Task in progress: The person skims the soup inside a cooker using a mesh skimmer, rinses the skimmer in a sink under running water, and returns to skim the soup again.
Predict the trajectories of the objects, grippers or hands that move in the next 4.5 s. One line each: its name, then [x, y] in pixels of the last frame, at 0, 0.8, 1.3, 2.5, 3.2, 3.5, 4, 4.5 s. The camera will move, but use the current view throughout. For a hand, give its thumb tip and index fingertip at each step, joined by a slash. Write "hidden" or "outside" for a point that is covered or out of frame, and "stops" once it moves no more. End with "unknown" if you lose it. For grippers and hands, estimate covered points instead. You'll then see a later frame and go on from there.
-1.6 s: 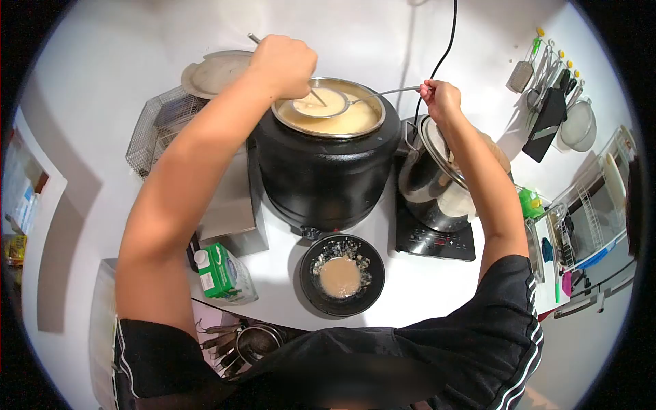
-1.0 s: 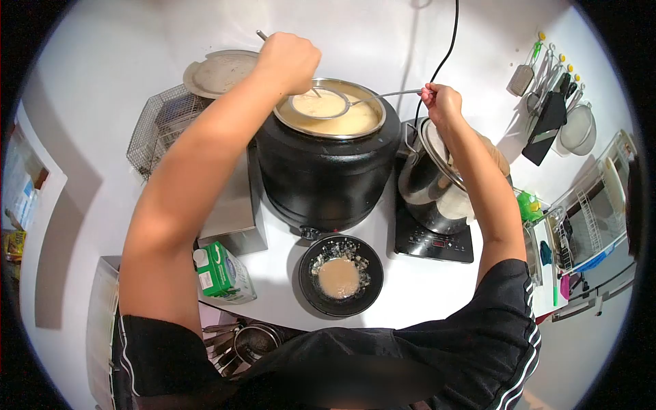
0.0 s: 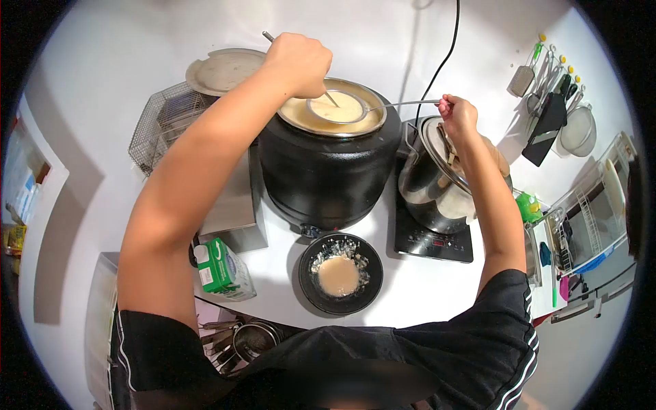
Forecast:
round metal mesh skimmer: [344, 107] [354, 114] stops
thin metal chopsticks: [324, 92] [333, 98] [336, 100] [331, 97] [333, 94] [338, 95] [328, 91] [336, 91]
left hand: [309, 82]/[307, 76] [319, 87]/[321, 83] [322, 89]/[320, 81] [327, 79]/[324, 70] [335, 79]/[331, 70] stops
right hand: [449, 94]/[443, 95] [461, 107]/[457, 108] stops

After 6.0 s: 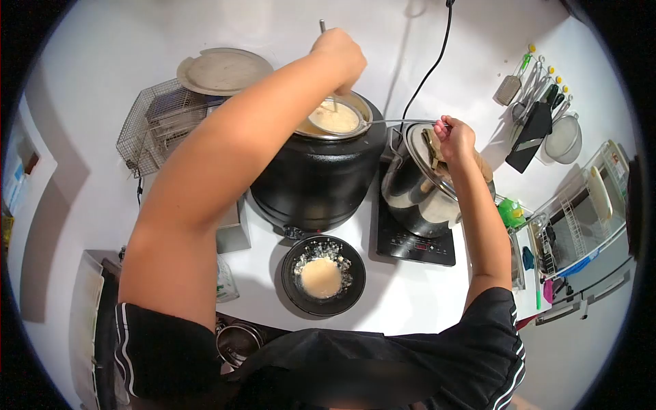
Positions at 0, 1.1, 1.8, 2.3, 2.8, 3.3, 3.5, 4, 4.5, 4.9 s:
round metal mesh skimmer: [342, 118] [340, 117] [344, 118] [344, 118] [343, 117] [343, 119] [343, 118] [345, 101] [350, 102] [344, 96]
thin metal chopsticks: [333, 96] [327, 100] [330, 95] [326, 95] [308, 92] [331, 97] [326, 96] [300, 49] [287, 84] [285, 129]
left hand: [336, 79]/[337, 72] [329, 83]/[328, 72] [325, 81]/[326, 74] [317, 79]/[318, 76] [299, 76]/[304, 74] [316, 79]/[321, 75] [311, 79]/[317, 73] [288, 44]/[287, 42] [281, 93]/[280, 95] [292, 115]/[297, 116]
right hand: [448, 116]/[445, 116] [447, 116]/[443, 117] [451, 120]/[447, 120] [450, 119]/[447, 119] [450, 118]/[446, 118] [450, 118]/[446, 118] [451, 119]/[446, 118] [454, 109]/[448, 108] [453, 104]/[448, 104] [449, 96]/[443, 95]

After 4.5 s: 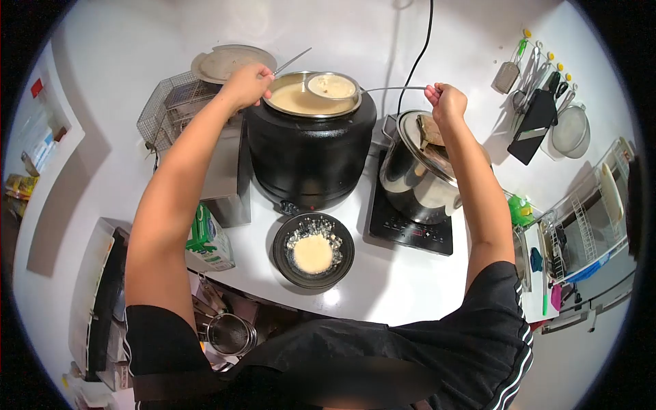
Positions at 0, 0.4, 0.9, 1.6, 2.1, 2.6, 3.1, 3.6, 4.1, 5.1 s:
round metal mesh skimmer: [339, 87] [333, 82] [334, 83] [334, 92] [413, 123] [531, 242] [515, 259] [499, 279] [496, 271] [505, 253]
thin metal chopsticks: [277, 71] [272, 107] [261, 115] [265, 128] [392, 188] [482, 299] [453, 306] [452, 303] stops
left hand: [271, 78]/[271, 81] [276, 94]/[283, 96] [261, 120]/[268, 118] [264, 137]/[266, 123] [392, 190]/[397, 180] [482, 298]/[482, 295] [453, 314]/[448, 304] [451, 312]/[448, 303] stops
right hand: [439, 86]/[434, 86] [434, 78]/[429, 78] [439, 87]/[434, 86] [442, 101]/[436, 99] [524, 161]/[521, 159] [574, 269]/[572, 268] [522, 272]/[523, 266] [509, 287]/[509, 282] [509, 279]/[513, 273] [513, 264]/[515, 260]

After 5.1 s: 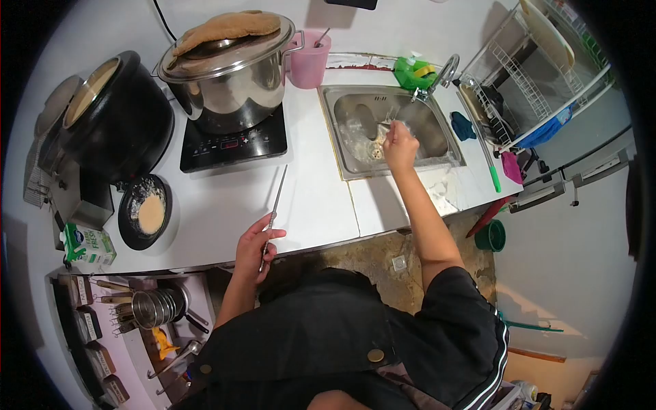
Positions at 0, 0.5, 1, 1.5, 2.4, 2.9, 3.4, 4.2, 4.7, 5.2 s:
round metal mesh skimmer: [368, 122] [380, 111] outside [52, 90] [81, 92] [94, 88] [89, 100] [88, 100] [81, 106] [81, 106]
thin metal chopsticks: [273, 216] [271, 219] [182, 227] [102, 241] [99, 246] [98, 252] stops
left hand: [270, 230]/[273, 217] [267, 234]/[269, 221] [183, 257]/[189, 238] [105, 268]/[109, 256] [103, 266]/[106, 253] stops
right hand: [391, 133]/[391, 127] [426, 180]/[422, 176] [339, 130]/[353, 97] [74, 45]/[70, 47] [80, 80]/[84, 75] [90, 81]/[86, 79] [81, 93]/[84, 89] [109, 56]/[113, 54] [110, 58]/[112, 57] [111, 61]/[113, 61]

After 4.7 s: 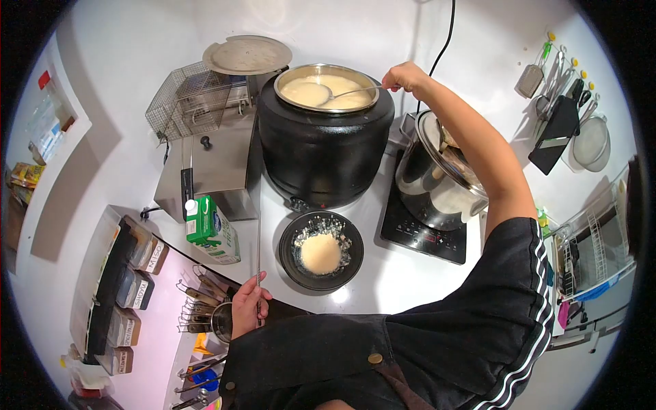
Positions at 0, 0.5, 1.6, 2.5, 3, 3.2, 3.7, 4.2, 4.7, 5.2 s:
round metal mesh skimmer: [316, 94] [314, 93] [324, 88] [327, 94] [326, 95] [328, 92] [332, 88] stops
thin metal chopsticks: [259, 266] [260, 266] [261, 265] [269, 110] [288, 95] [288, 89] [305, 77] [316, 75] stops
left hand: [257, 287]/[262, 274] [258, 287]/[263, 273] [259, 287]/[264, 274] [259, 120]/[264, 110] [275, 93]/[281, 91] [271, 86]/[274, 85] [294, 64]/[288, 63] [305, 60]/[298, 57] [309, 56]/[303, 49] [309, 50]/[302, 46]
right hand: [385, 82]/[388, 85] [385, 87]/[384, 88] [392, 86]/[395, 89] [405, 96]/[407, 95] [404, 95]/[406, 94] [405, 92]/[407, 94] stops

